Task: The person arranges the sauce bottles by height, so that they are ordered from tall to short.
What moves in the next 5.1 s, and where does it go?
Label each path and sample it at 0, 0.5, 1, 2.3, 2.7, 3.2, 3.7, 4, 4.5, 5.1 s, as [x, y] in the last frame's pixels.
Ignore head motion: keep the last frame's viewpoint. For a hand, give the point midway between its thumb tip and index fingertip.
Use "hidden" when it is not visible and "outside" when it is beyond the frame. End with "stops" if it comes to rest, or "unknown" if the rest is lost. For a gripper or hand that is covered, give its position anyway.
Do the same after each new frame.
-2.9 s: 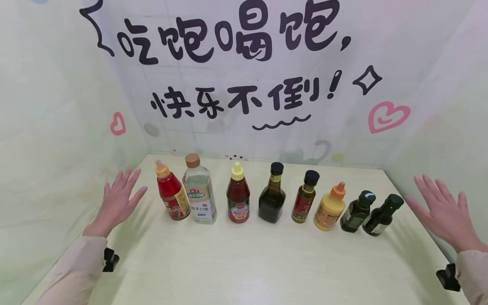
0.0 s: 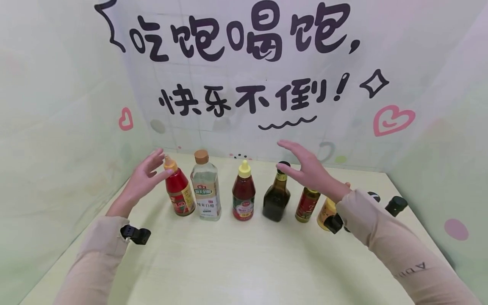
left hand: [166, 159] [173, 164] [175, 164] [177, 168] unknown
right hand: [279, 154] [249, 149] [222, 144] [195, 156] [195, 158] [195, 158] [194, 158] [195, 158] [196, 157] [197, 149]

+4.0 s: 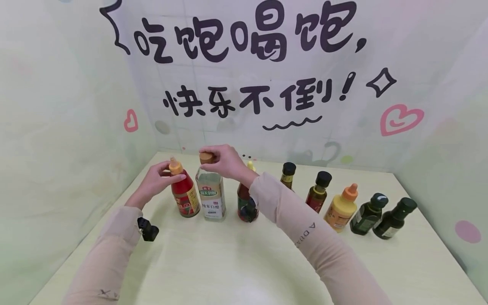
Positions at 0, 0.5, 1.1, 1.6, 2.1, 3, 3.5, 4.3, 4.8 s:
clear vinegar bottle with brown cap: [211, 189] [210, 188] [212, 181] [208, 163] [203, 162] stops
right hand: [200, 160] [200, 159] [202, 151] [201, 130] [195, 129] [195, 133] [194, 132] [195, 128] [202, 115]

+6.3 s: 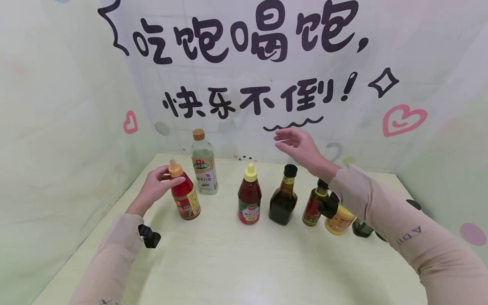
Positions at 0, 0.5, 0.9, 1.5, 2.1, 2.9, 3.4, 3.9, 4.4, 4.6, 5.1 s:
red sauce bottle with orange cap: [185, 193] [185, 194] [185, 193] [184, 193] [185, 194] [185, 193] [185, 193] [185, 194] [191, 195] [197, 196] [211, 194]
left hand: [181, 172] [181, 172] [181, 173] [181, 172] [181, 172] [180, 172] [180, 172] [181, 173] [187, 173] [193, 173] [210, 171]
right hand: [277, 138] [289, 148] [292, 159] [290, 169] [288, 170] stops

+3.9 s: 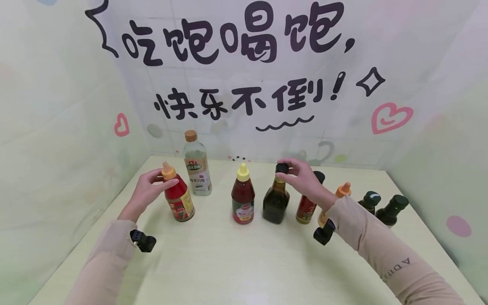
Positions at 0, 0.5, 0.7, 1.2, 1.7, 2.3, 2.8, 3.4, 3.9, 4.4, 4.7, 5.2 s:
red sauce bottle with orange cap: [178, 196] [181, 197] [187, 197] [202, 194] [214, 191] [218, 177] [222, 172] [225, 172] stops
left hand: [174, 175] [179, 175] [185, 174] [202, 172] [214, 168] [221, 156] [225, 151] [227, 152] stops

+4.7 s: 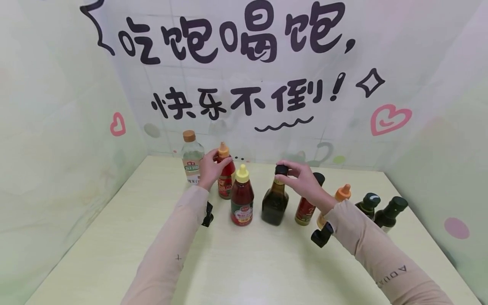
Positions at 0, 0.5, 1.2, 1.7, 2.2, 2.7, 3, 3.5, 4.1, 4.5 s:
left hand: [227, 153] [227, 153] [227, 152] [222, 152] [218, 156] [226, 160] [235, 167] [245, 175] stops

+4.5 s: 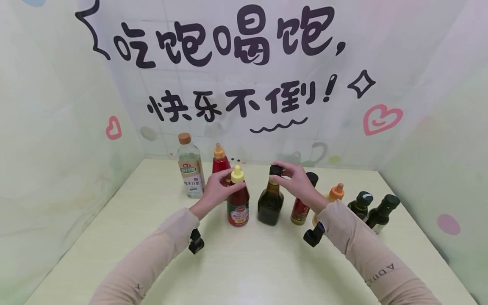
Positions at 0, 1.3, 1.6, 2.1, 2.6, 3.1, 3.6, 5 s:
dark red sauce bottle with yellow cap: [238, 200] [241, 191] [241, 183] [243, 181] [251, 180] [248, 177] stops
left hand: [242, 176] [245, 166] [245, 158] [247, 156] [258, 156] [253, 153] stops

